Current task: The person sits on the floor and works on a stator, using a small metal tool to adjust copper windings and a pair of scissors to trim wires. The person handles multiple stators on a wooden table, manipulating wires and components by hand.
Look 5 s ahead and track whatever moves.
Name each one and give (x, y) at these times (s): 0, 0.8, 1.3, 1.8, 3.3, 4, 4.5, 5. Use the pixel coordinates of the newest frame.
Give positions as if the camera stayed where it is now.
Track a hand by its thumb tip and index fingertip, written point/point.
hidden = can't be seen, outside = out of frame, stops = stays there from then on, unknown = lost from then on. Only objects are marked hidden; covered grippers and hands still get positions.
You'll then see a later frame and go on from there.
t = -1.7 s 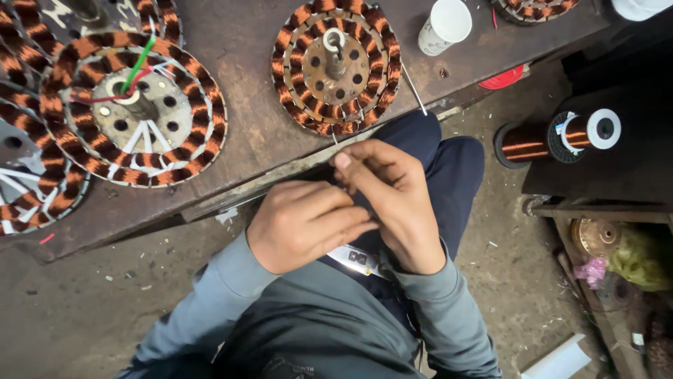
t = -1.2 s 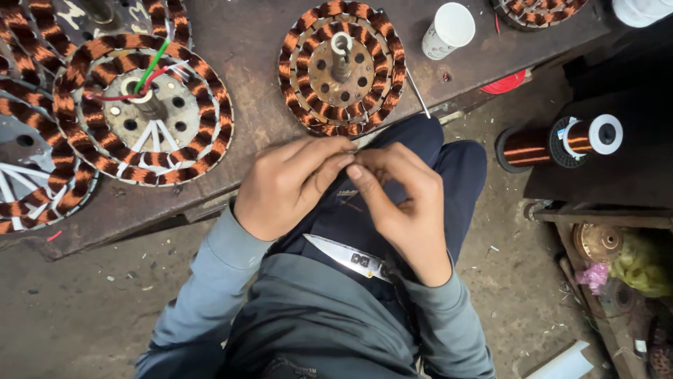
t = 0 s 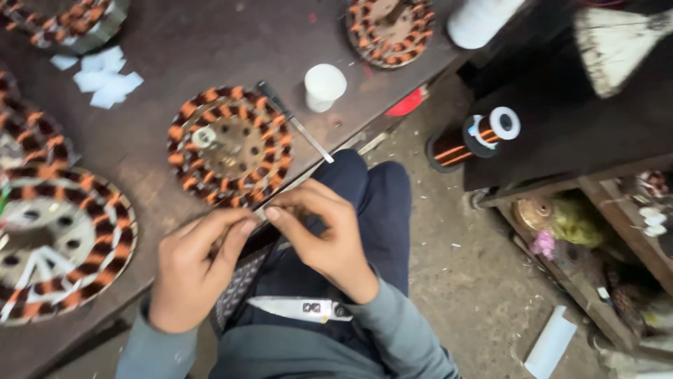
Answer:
thin copper wire lead: (261, 213) (256, 213) (255, 213) (252, 214) (254, 196) (238, 183) (241, 187) (237, 183)
left hand: (247, 224)/(246, 212) (243, 228)/(246, 208) (247, 228)/(244, 208) (249, 225)/(247, 205) (245, 205)/(249, 194) (222, 194)/(247, 179) (240, 200)/(258, 187) (219, 200)/(244, 177)
right hand: (270, 217)/(273, 210) (259, 218)/(269, 213) (265, 224)/(261, 205) (262, 220)/(261, 203) (260, 212)/(263, 204) (249, 190)/(246, 174) (257, 193)/(252, 174) (256, 195)/(248, 181)

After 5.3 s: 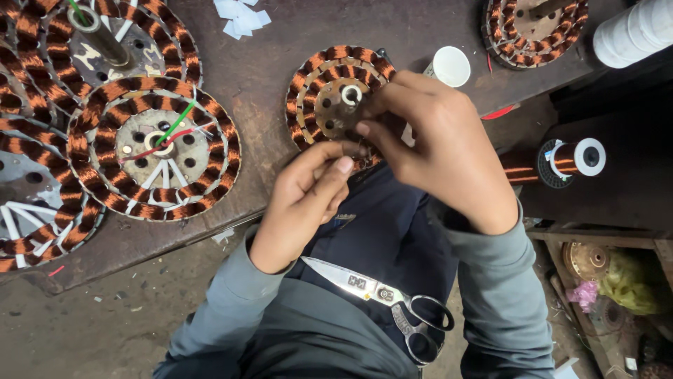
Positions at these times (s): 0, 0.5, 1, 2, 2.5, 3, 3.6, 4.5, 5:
thin copper wire lead: (359, 145) (353, 140) (354, 139) (378, 170) (375, 168) (379, 156) (383, 161) hidden hidden
left hand: (345, 164)/(360, 152) (339, 160)/(357, 143) (338, 158)/(355, 147) (319, 150)/(319, 134) (340, 154)/(340, 136) (366, 152)/(360, 147) (363, 181)/(346, 155) (348, 166)/(337, 165) (334, 142)/(331, 127)
right hand: (363, 133)/(372, 121) (365, 146)/(374, 132) (360, 141)/(366, 132) (382, 178)/(384, 156) (380, 173)/(386, 163) (385, 173)/(386, 171) (405, 187)/(422, 145) (380, 252)/(388, 242) (369, 274)/(380, 264)

